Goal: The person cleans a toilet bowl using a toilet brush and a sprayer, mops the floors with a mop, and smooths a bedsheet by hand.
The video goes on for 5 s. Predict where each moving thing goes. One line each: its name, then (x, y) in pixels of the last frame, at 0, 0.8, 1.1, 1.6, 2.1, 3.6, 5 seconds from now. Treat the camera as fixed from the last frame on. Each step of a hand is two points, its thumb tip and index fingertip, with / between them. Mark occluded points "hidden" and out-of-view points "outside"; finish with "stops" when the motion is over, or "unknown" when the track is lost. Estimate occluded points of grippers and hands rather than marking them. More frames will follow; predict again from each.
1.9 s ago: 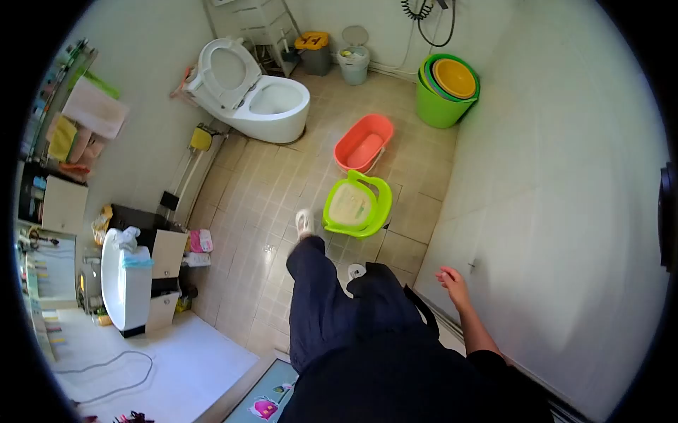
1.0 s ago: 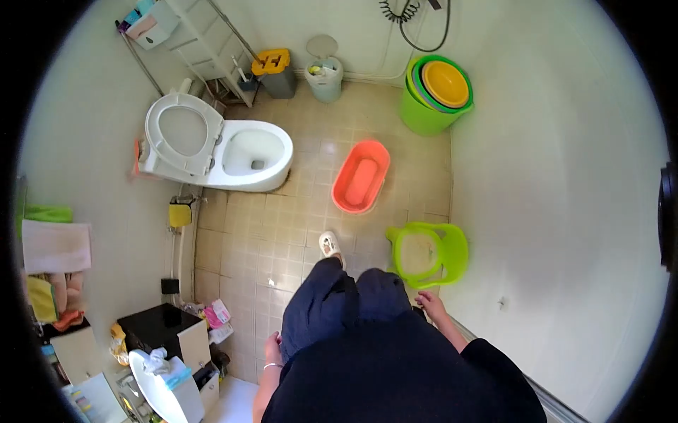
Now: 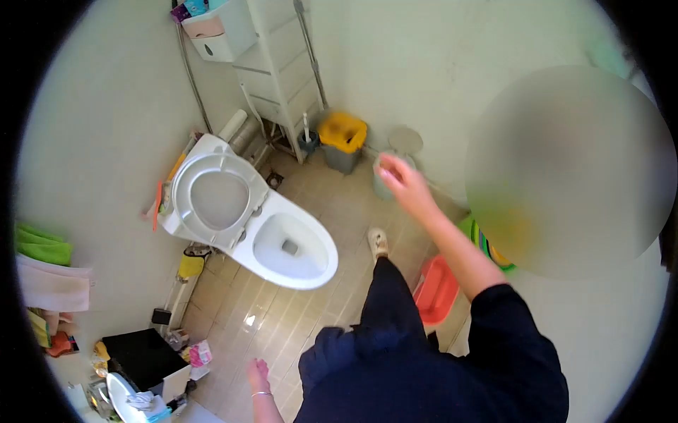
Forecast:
mop with metal handle: (311, 55) (321, 58) (331, 40) (332, 37) (342, 44) (336, 71) (336, 71)
left hand: (256, 360)/(259, 358) (376, 350)/(373, 352) (345, 293)/(339, 295) (393, 322)/(393, 320) (343, 292)/(340, 294) (350, 305)/(352, 306) (309, 226)/(311, 228)
right hand: (383, 174)/(383, 159) (325, 27)/(328, 28) (326, 29)/(327, 29) (320, 26)/(322, 27) (327, 34)/(333, 28) (304, 121)/(311, 120) (300, 112)/(302, 113)

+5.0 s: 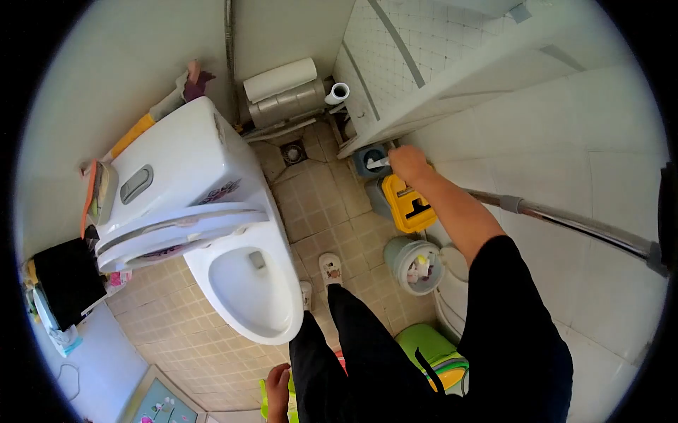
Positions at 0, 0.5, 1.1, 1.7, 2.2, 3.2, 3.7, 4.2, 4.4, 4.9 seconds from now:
white toilet brush with dark head: (381, 162) (385, 164) (380, 158) (396, 220) (317, 308) (281, 316) (256, 273) (241, 284) (234, 286) (242, 280)
left hand: (285, 370)/(287, 367) (358, 202)/(356, 198) (367, 169)/(359, 166) (353, 207)/(354, 203) (104, 187)/(101, 183) (138, 163)/(135, 150) (121, 254)/(106, 233) (118, 247)/(108, 227) stops
right hand: (395, 159)/(397, 159) (404, 169)/(404, 167) (392, 164)/(395, 162) (437, 280)/(438, 263) (371, 345)/(381, 332) (313, 347)/(318, 333) (259, 304)/(263, 301) (245, 292)/(238, 296) (249, 300)/(241, 303) (243, 286)/(234, 291)

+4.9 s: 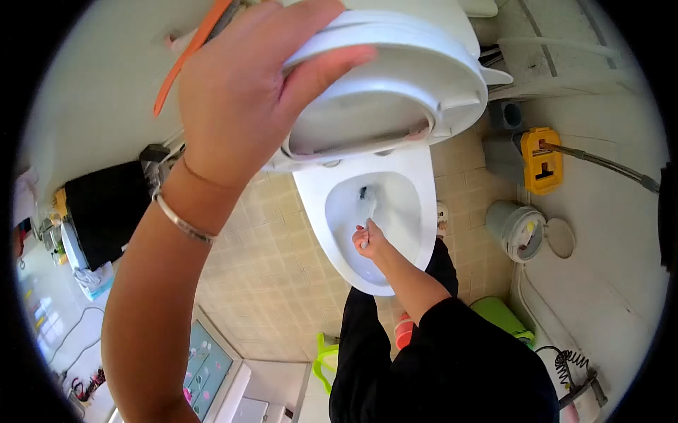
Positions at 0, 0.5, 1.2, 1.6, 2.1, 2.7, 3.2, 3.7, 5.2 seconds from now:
white toilet brush with dark head: (370, 213) (367, 230) (412, 208) (382, 207) (403, 218) (365, 268) (369, 223) (379, 214) (374, 215)
left hand: (343, 55)/(335, 13) (350, 59)/(324, 17) (359, 55)/(330, 15) (343, 57)/(308, 24) (367, 68)/(327, 33) (354, 65)/(309, 46) (363, 66)/(331, 23) (363, 63)/(335, 16) (348, 59)/(300, 43)
right hand: (368, 220)/(357, 225) (368, 257)/(369, 265) (447, 226)/(443, 212) (401, 228)/(403, 212) (426, 238)/(419, 226) (382, 301)/(385, 288) (385, 237)/(381, 246) (394, 220)/(391, 227) (375, 233)/(373, 235)

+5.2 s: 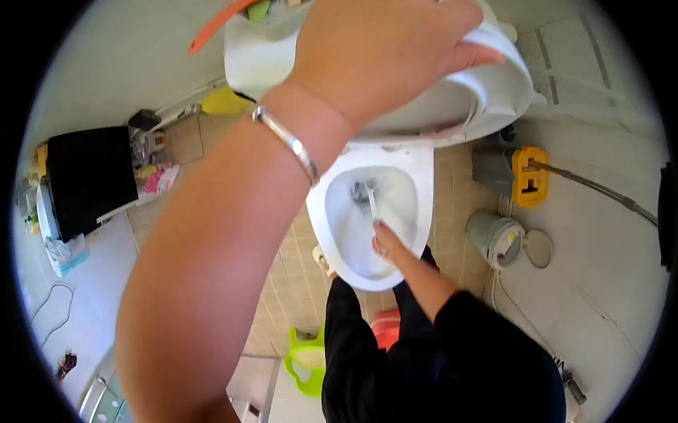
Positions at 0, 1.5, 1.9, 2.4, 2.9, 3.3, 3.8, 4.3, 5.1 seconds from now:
white toilet brush with dark head: (373, 208) (404, 216) (382, 238) (432, 233) (377, 237) (400, 220) (379, 220) (378, 205) (366, 235)
left hand: (482, 55)/(447, 26) (499, 65)/(466, 27) (490, 57)/(449, 28) (497, 65)/(456, 31) (493, 61)/(455, 31) (482, 44)/(475, 23) (367, 195)/(365, 167) (369, 245)/(363, 235) (354, 268)/(346, 259)
right hand: (373, 225)/(370, 228) (426, 225)/(424, 218) (393, 261)/(394, 252) (465, 225)/(473, 213) (390, 264)/(393, 253) (405, 240)/(407, 253) (378, 241)/(369, 248) (384, 225)/(386, 212) (375, 270)/(380, 258)

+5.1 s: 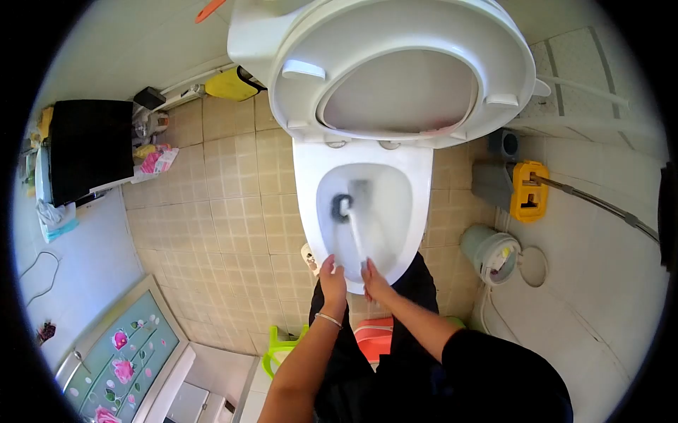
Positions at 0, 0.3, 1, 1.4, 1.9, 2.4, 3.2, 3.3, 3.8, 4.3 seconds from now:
white toilet brush with dark head: (356, 234) (367, 207) (368, 207) (342, 254) (371, 208) (348, 219) (390, 201) (373, 201) (394, 279) (365, 229)
left hand: (340, 267)/(332, 256) (342, 278)/(336, 266) (332, 287)/(330, 278) (324, 295)/(323, 287) (321, 292)/(320, 285) (327, 290)/(329, 282) (322, 295)/(323, 288) (320, 293)/(321, 286) (325, 307)/(326, 301) (326, 312)/(326, 305)
right hand: (362, 271)/(368, 260) (368, 216)/(360, 221) (376, 236)/(379, 220) (349, 298)/(354, 281) (380, 226)/(381, 210) (351, 254)/(351, 242) (426, 216)/(415, 200) (400, 208)/(390, 195) (424, 304)/(420, 285) (366, 238)/(360, 243)

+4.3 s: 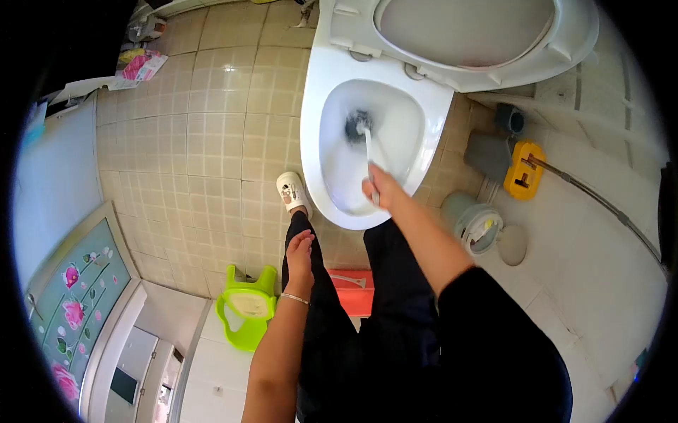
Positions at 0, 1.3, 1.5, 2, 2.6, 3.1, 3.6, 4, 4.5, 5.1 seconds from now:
white toilet brush with dark head: (369, 153) (361, 115) (344, 186) (423, 275) (389, 208) (373, 148) (375, 203) (396, 216) (544, 156) (544, 124)
left hand: (309, 240)/(310, 232) (272, 246)/(273, 238) (259, 241)/(262, 233) (279, 262)/(280, 255) (279, 260)/(280, 253) (242, 244)/(246, 239) (251, 224)/(255, 217) (288, 241)/(286, 231) (421, 242)/(415, 231) (422, 236)/(416, 227)
right hand: (369, 163)/(359, 168) (383, 173)/(389, 147) (375, 244)/(378, 218) (425, 318)/(433, 301) (412, 253)/(413, 231) (378, 171)/(373, 168) (380, 252)/(386, 233) (421, 245)/(420, 223) (537, 184)/(542, 175) (568, 143)/(561, 141)

